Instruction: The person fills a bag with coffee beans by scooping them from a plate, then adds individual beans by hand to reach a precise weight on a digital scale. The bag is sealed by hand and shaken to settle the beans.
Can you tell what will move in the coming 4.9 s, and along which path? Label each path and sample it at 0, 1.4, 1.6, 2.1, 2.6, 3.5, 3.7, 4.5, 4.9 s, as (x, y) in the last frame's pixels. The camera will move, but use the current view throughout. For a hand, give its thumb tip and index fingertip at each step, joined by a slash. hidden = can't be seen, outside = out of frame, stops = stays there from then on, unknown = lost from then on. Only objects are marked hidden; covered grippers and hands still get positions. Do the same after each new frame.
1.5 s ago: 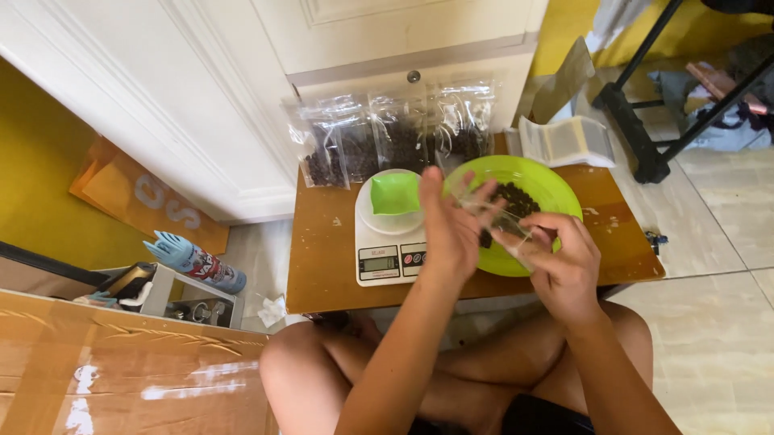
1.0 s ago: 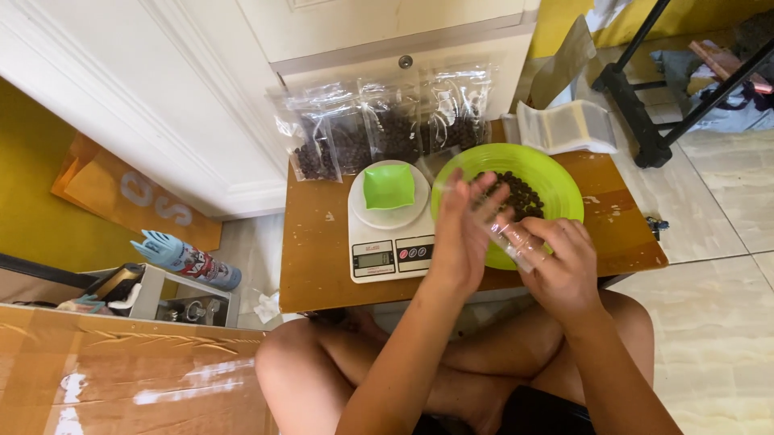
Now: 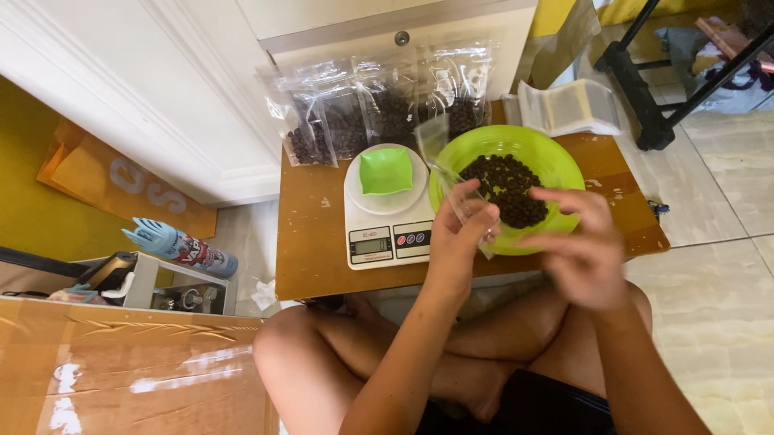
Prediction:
empty clear plastic zip bag: (455, 184) (575, 203) (574, 204) (580, 192) (583, 198) (587, 195) (605, 200) (474, 250) (402, 172)
left hand: (493, 212)/(477, 187) (502, 232)/(507, 236) (491, 234)/(467, 235) (491, 234)/(471, 236) (506, 232)/(515, 230) (508, 229)/(523, 220) (482, 238)/(495, 231) (451, 183)/(477, 183) (433, 172)/(386, 123)
right hand: (544, 248)/(517, 246) (568, 206)/(555, 124) (576, 212)/(574, 118) (625, 189)/(558, 131) (599, 203)/(558, 155) (619, 191)/(590, 131) (608, 206)/(603, 162) (481, 252)/(431, 284) (523, 167)/(520, 138)

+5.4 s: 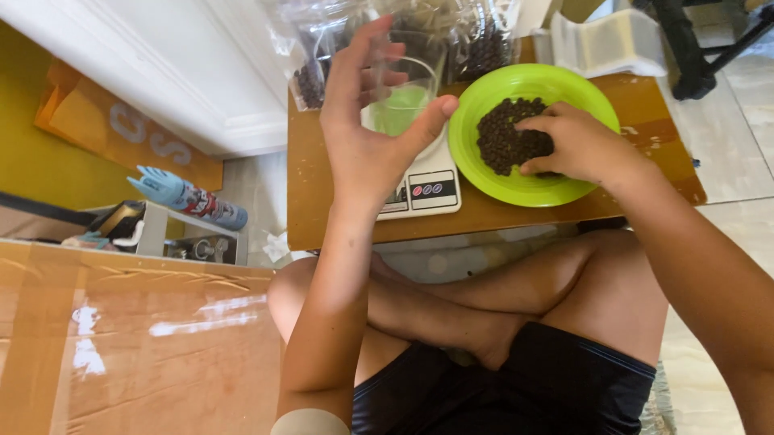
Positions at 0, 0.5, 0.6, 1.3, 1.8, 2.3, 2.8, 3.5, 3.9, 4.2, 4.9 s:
empty clear plastic zip bag: (405, 103) (444, 131) (448, 134) (406, 105) (318, 117) (324, 158) (336, 169) (346, 172) stops
small handful of coffee beans: hidden hidden hidden hidden hidden hidden hidden hidden hidden (533, 129) (400, 82)
left hand: (454, 105)/(387, 22) (496, 139)/(448, 57) (503, 143)/(455, 62) (423, 90)/(369, 29) (349, 54)/(269, 24) (347, 103)/(285, 99) (317, 108)/(290, 114) (528, 162)/(540, 159) (522, 152)/(537, 147) (538, 134)/(545, 131) (418, 94)/(424, 76)
right hand: (528, 174)/(520, 131) (546, 141)/(535, 127) (547, 129)/(539, 116) (552, 134)/(543, 114) (540, 152)/(524, 135) (525, 163)/(528, 129) (518, 152)/(525, 112) (643, 76)/(629, 68) (651, 83)/(633, 75) (642, 89)/(626, 83) (648, 87)/(634, 82)

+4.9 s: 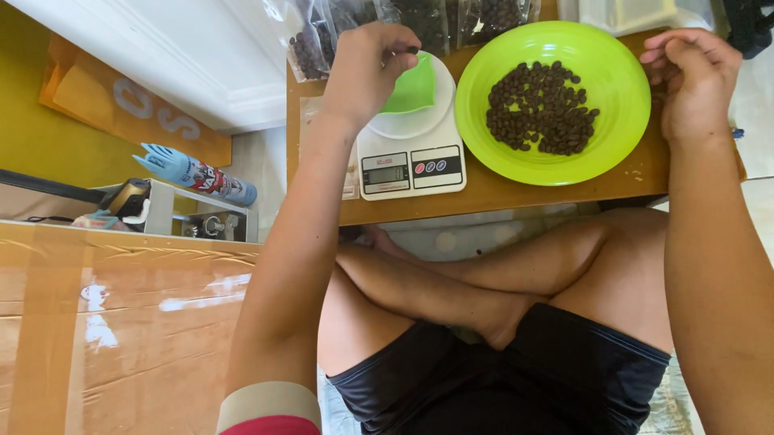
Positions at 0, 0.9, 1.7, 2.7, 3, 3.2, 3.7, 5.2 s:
small handful of coffee beans: (397, 52) (403, 80) (401, 91) (401, 91) (401, 91) (401, 91) (401, 91) hidden
small handful of coffee beans: hidden hidden hidden hidden (521, 109) (535, 89) (477, 48) (402, 48)
left hand: (409, 64)/(414, 43) (408, 55)/(412, 45) (318, 58)/(326, 64) (325, 87)/(331, 102) (325, 86)/(331, 98) (328, 91)/(330, 93) stops
right hand: (673, 46)/(658, 41) (674, 47)/(657, 42) (669, 48)/(653, 42) (491, 137)/(489, 101) (512, 114)/(503, 107) (520, 96)/(510, 80) (452, 65)/(445, 50) (389, 62)/(368, 39)

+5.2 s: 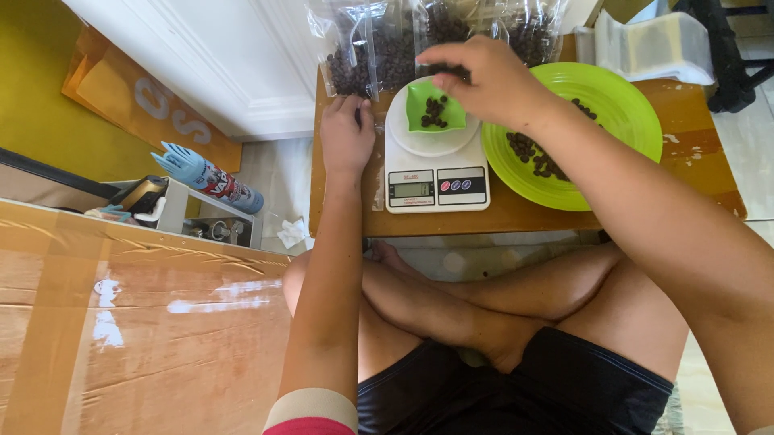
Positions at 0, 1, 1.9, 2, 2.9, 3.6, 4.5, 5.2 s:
small handful of coffee beans: (445, 71) (441, 113) (441, 113) (441, 113) hidden hidden hidden hidden
left hand: (364, 107)/(366, 107) (359, 80)/(368, 90) (568, 149)/(581, 153) (580, 146)/(587, 142) (445, 97)/(453, 89) (459, 97)/(471, 87) (454, 92)/(465, 80) (353, 97)/(354, 85)
right hand: (439, 83)/(421, 60) (655, 107)/(650, 87) (662, 110)/(653, 91) (661, 109)/(652, 91) (658, 113)/(649, 95) (659, 112)/(649, 95) (655, 114)/(647, 96) (649, 113)/(649, 90)

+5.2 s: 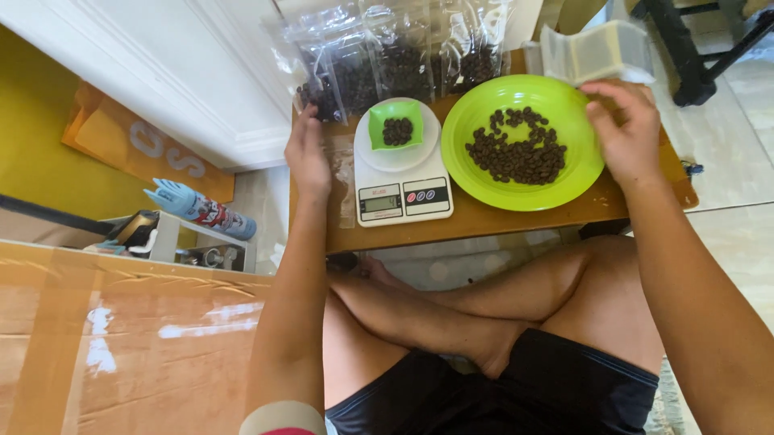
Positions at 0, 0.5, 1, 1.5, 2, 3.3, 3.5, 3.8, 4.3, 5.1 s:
small handful of coffee beans: hidden hidden (534, 136) (524, 121) (516, 110) (404, 102) (401, 103) (403, 103) hidden hidden
left hand: (313, 122)/(316, 111) (315, 133)/(320, 129) (324, 133)/(326, 129) (321, 130)/(326, 130) stops
right hand: (590, 111)/(586, 90) (522, 180)/(518, 141) (527, 148)/(518, 134) (520, 117)/(514, 114) (519, 95)/(502, 100) (396, 92)/(387, 92) (396, 93)/(385, 91) (396, 94)/(386, 91) (386, 95)/(380, 91) (596, 82)/(587, 69)

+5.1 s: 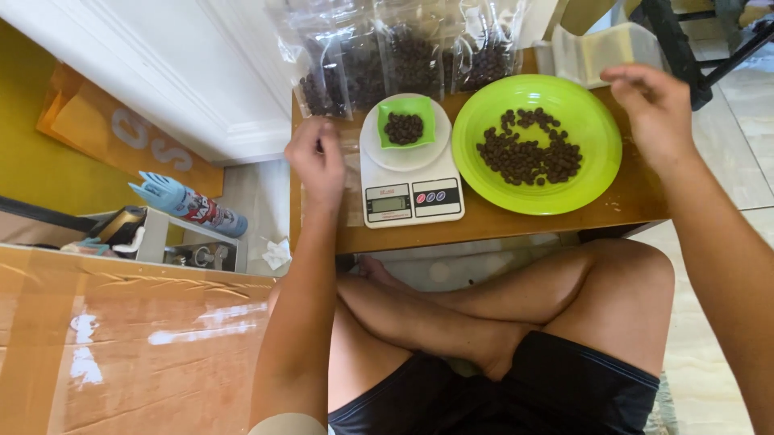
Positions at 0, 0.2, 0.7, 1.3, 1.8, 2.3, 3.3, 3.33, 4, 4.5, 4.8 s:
small handful of coffee beans: hidden hidden hidden (538, 147) (537, 110) (467, 54) (413, 101) (413, 101) (408, 109) (406, 97) hidden
left hand: (329, 129)/(335, 133) (317, 128)/(334, 130) (518, 165)/(539, 153) (527, 155)/(539, 150) (545, 120)/(553, 113) (485, 58)/(497, 43) (428, 107)/(433, 97) (428, 107)/(434, 97) (427, 107)/(432, 99) (421, 100)/(425, 92) (422, 98)/(422, 92)
right hand: (616, 88)/(606, 74) (626, 114)/(618, 94) (637, 115)/(627, 97) (634, 115)/(625, 97) (632, 114)/(622, 97) (628, 118)/(620, 102) stops

